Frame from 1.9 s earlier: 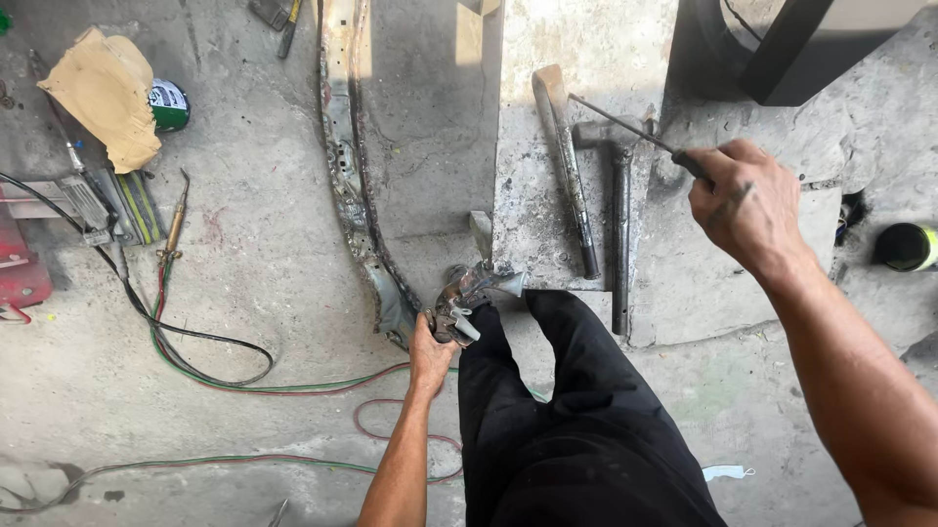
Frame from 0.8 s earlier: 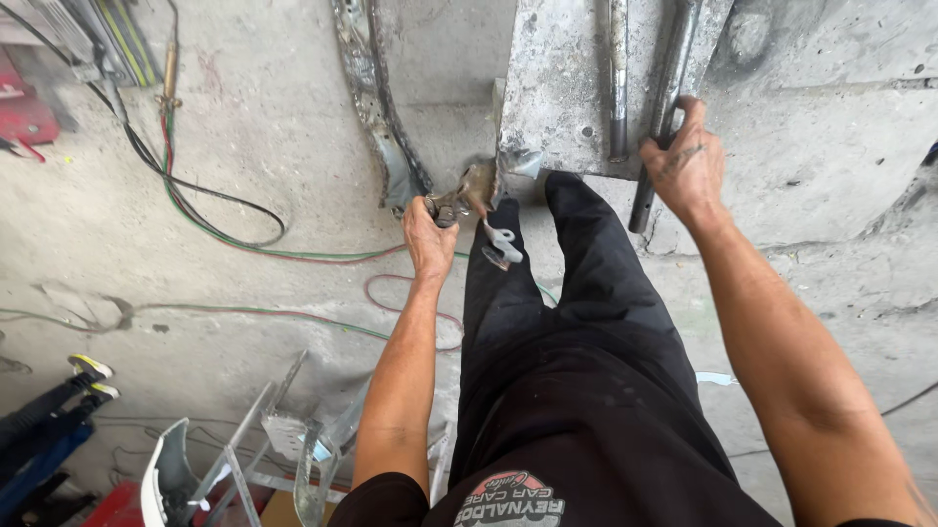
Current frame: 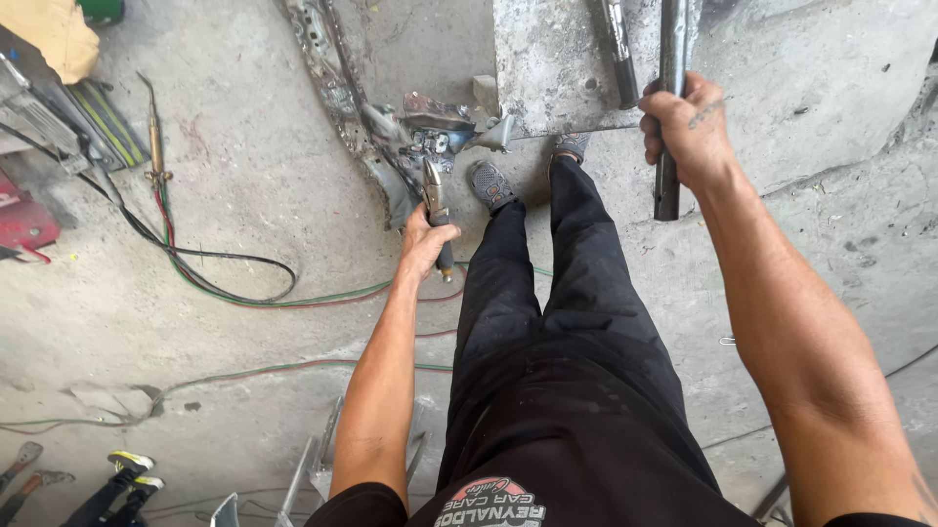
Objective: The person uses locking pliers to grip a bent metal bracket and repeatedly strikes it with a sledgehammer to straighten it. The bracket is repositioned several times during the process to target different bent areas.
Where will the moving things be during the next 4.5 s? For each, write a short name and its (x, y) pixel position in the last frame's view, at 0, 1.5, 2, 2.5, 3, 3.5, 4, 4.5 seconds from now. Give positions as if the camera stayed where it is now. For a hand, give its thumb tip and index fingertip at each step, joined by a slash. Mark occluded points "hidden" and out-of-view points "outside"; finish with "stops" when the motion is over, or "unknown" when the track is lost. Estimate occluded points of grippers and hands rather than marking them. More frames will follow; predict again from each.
ball-peen hammer with steel handle: (671, 73) (673, 82) (673, 82) (673, 82) (673, 82) (667, 56) (747, 82) (741, 273)
yellow-handled locking pliers: (437, 217) (491, 286) (489, 293) (495, 284) (487, 269) (487, 249) (500, 232) (564, 248)
bent metal bracket: (435, 132) (532, 180) (534, 193) (531, 179) (527, 180) (532, 166) (550, 150) (637, 191)
left hand: (460, 225)/(449, 208) (498, 290)/(522, 298) (495, 298)/(517, 304) (494, 283)/(519, 284) (489, 307)/(471, 263) (486, 290)/(470, 255) (485, 263)/(475, 234) (540, 264)/(538, 241)
right hand: (652, 100)/(652, 98) (550, 209)/(565, 166) (557, 177)/(558, 174) (555, 170)/(557, 164) (552, 167)/(557, 154) (645, 152)/(685, 106) (730, 184)/(732, 170) (720, 355)/(729, 354)

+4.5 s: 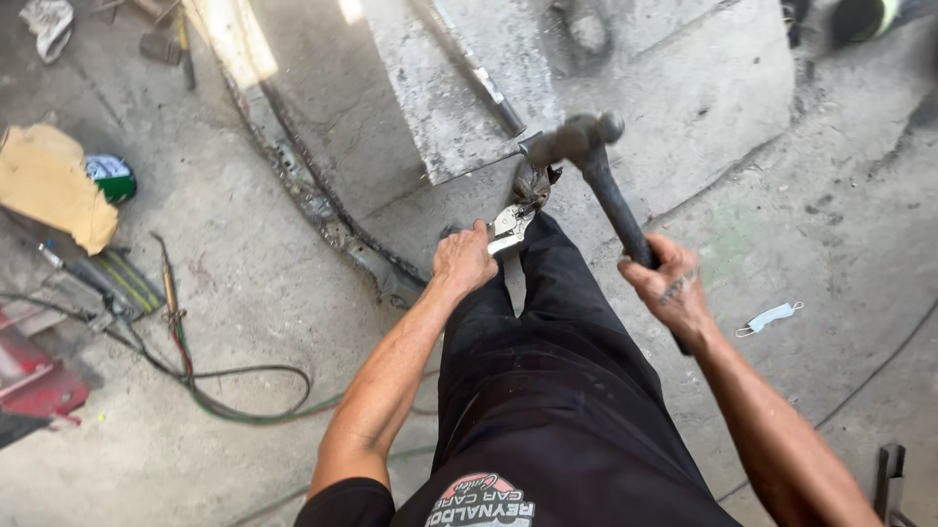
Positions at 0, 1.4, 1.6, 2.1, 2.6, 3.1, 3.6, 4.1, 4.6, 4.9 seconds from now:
ball-peen hammer with steel handle: (611, 198) (720, 99) (632, 132) (672, 99) (634, 129) (620, 143) (612, 144) (653, 129) (619, 147) (606, 160)
yellow-handled locking pliers: (497, 236) (528, 204) (526, 201) (528, 198) (526, 195) (534, 194) (530, 193) (523, 197) stops
bent metal bracket: (533, 176) (557, 138) (554, 135) (557, 131) (553, 123) (558, 129) (555, 133) (552, 130) (556, 137) (546, 142)
left hand: (482, 253)/(476, 237) (524, 226)/(509, 205) (519, 224)/(508, 203) (526, 222)/(509, 198) (519, 217)/(506, 192) (527, 215)/(514, 193) (527, 215)/(513, 194) (520, 217)/(508, 199) (526, 217)/(509, 197) (523, 217)/(502, 188)
right hand: (625, 265)/(632, 263) (724, 149)/(743, 137) (659, 157)/(678, 156) (692, 152)/(709, 145) (642, 156)/(666, 163) (623, 164)/(631, 181) (620, 167)/(632, 177) (651, 176)/(659, 188) (631, 191)/(643, 202) (608, 185)/(621, 200)

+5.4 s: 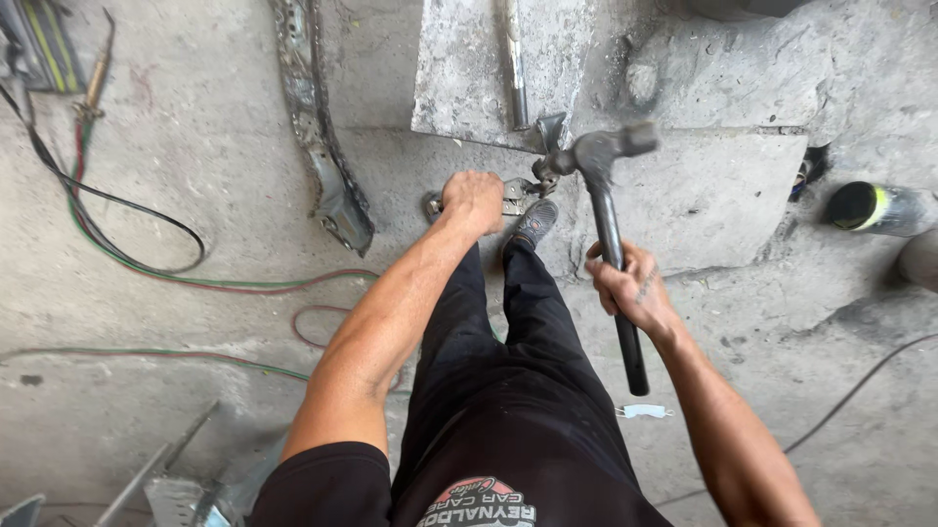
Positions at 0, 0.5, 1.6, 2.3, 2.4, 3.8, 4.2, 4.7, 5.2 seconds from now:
ball-peen hammer with steel handle: (608, 227) (713, 196) (607, 199) (621, 223) (642, 246) (458, 145) (481, 152) (466, 147) (456, 139)
yellow-handled locking pliers: (504, 196) (503, 198) (498, 199) (492, 228) (472, 257) (343, 159) (346, 165) (352, 169) (357, 167)
bent metal bracket: (550, 151) (553, 159) (542, 163) (544, 188) (525, 208) (373, 104) (382, 108) stops
left hand: (488, 220)/(484, 197) (485, 221)/(485, 201) (485, 226)/(481, 204) (469, 252)/(471, 235) (452, 287)/(451, 264) (343, 171)/(340, 161) (349, 173)/(347, 168) (356, 174)/(353, 168) (361, 178)/(361, 167)
right hand: (589, 260)/(592, 259) (655, 220)/(659, 235) (598, 229)/(609, 229) (603, 263)/(610, 255) (619, 279)/(626, 273) (458, 182)/(466, 180) (459, 179)/(477, 183) (454, 180)/(472, 179) (456, 175)/(467, 173)

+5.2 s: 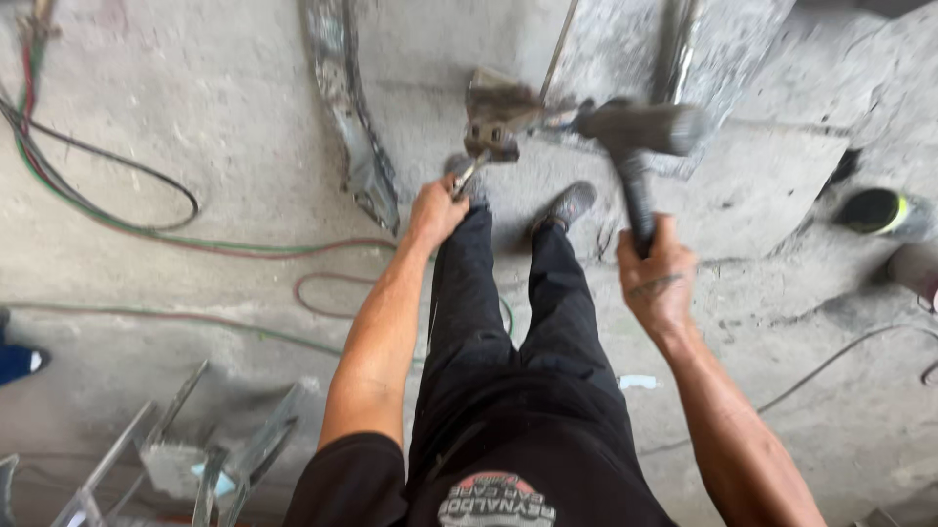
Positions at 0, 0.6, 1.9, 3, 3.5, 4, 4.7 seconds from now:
ball-peen hammer with steel handle: (636, 190) (620, 189) (676, 231) (714, 167) (696, 169) (683, 170) (652, 176)
yellow-handled locking pliers: (463, 181) (462, 180) (477, 183) (514, 219) (520, 222) (515, 218) (495, 213)
bent metal bracket: (506, 117) (503, 115) (555, 143) (585, 162) (585, 162) (583, 161) (562, 157)
left hand: (469, 196)/(466, 181) (469, 199)/(466, 185) (442, 200)/(443, 192) (486, 248)/(487, 234) (493, 249)/(494, 236) (487, 244)/(491, 235) (471, 238)/(474, 228)
right hand: (630, 231)/(644, 231) (616, 236)/(630, 232) (657, 251)/(646, 228) (719, 190)/(728, 158) (710, 192)/(710, 163) (705, 201)/(706, 164) (679, 205)/(679, 171)

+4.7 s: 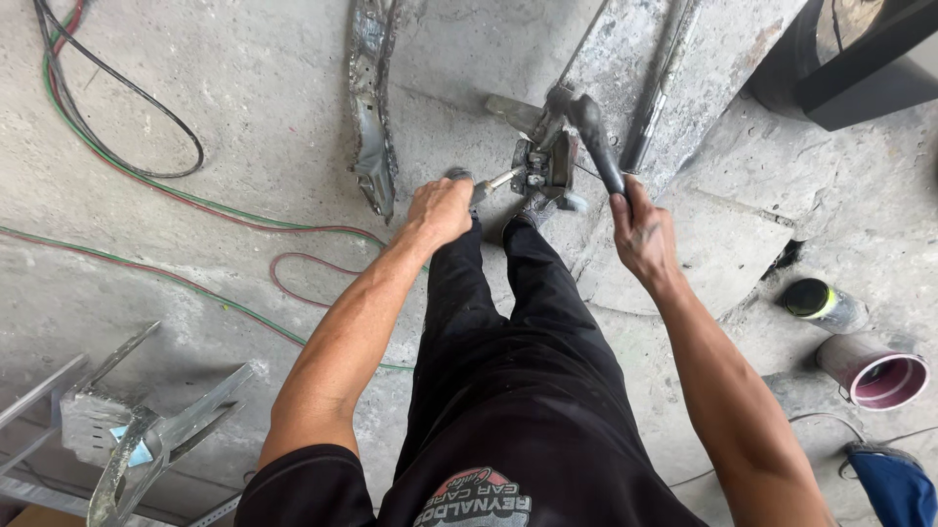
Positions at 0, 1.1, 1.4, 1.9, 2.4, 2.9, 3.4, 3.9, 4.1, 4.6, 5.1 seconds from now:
ball-peen hammer with steel handle: (610, 173) (656, 176) (600, 169) (608, 171) (608, 163) (630, 175) (634, 210) (623, 211) (618, 217) (627, 267) (692, 254)
yellow-handled locking pliers: (482, 189) (468, 180) (471, 181) (472, 182) (477, 180) (481, 191) (454, 212) (475, 126) (471, 106) (487, 98) (499, 96)
bent metal bracket: (545, 154) (536, 145) (540, 142) (539, 152) (544, 148) (546, 153) (490, 160) (540, 125) (527, 125) (543, 119) (573, 120)
left hand: (458, 205)/(463, 198) (444, 192)/(451, 186) (443, 192)/(450, 184) (445, 197)/(450, 190) (449, 198)/(454, 184) (458, 213)/(459, 204) (472, 229)/(461, 207) (481, 138)/(470, 113) (477, 120)/(471, 91) (477, 115)/(486, 80) (485, 108)/(496, 76)
right hand: (626, 197)/(631, 175) (648, 221)/(658, 187) (604, 185)/(608, 166) (611, 183)/(615, 173) (611, 175)/(615, 165) (634, 182)/(634, 176) (637, 220)/(633, 213) (613, 234)/(621, 241) (608, 243)/(618, 253) (620, 268)/(645, 259) (657, 270)/(682, 265)

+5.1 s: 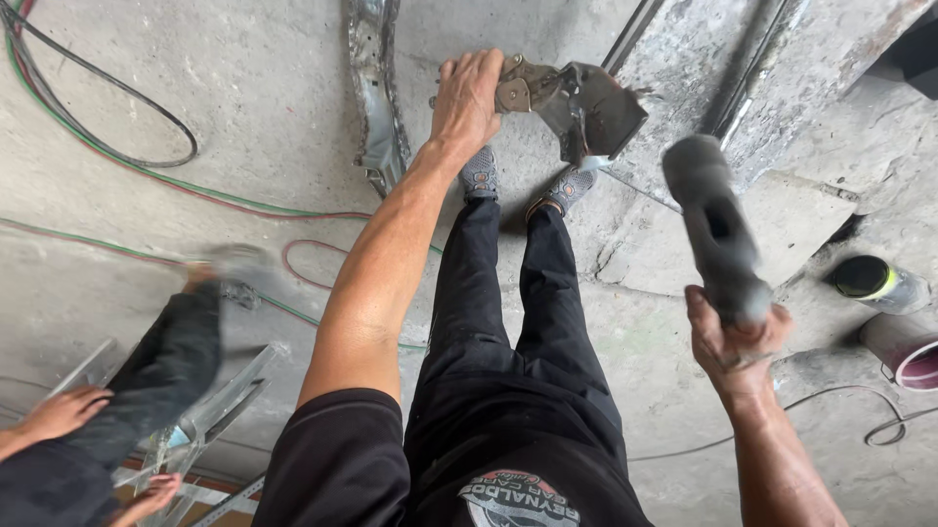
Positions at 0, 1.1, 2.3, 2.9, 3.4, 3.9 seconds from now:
ball-peen hammer with steel handle: (728, 278) (705, 235) (712, 231) (636, 233) (627, 241) (628, 247)
yellow-handled locking pliers: (506, 88) (514, 82) (506, 86) (484, 130) (475, 145) (478, 48)
bent metal bracket: (594, 114) (606, 109) (562, 134) (549, 66) (559, 104) (556, 106)
left hand: (490, 101)/(502, 66) (500, 99)/(503, 54) (500, 87)/(496, 60) (475, 172)/(461, 124) (509, 144)/(523, 121) (507, 67)/(501, 32)
right hand: (686, 296)/(716, 288) (687, 265)/(713, 265) (677, 246)/(700, 242) (620, 253)/(635, 272) (610, 256)/(616, 264) (616, 260)/(611, 261)

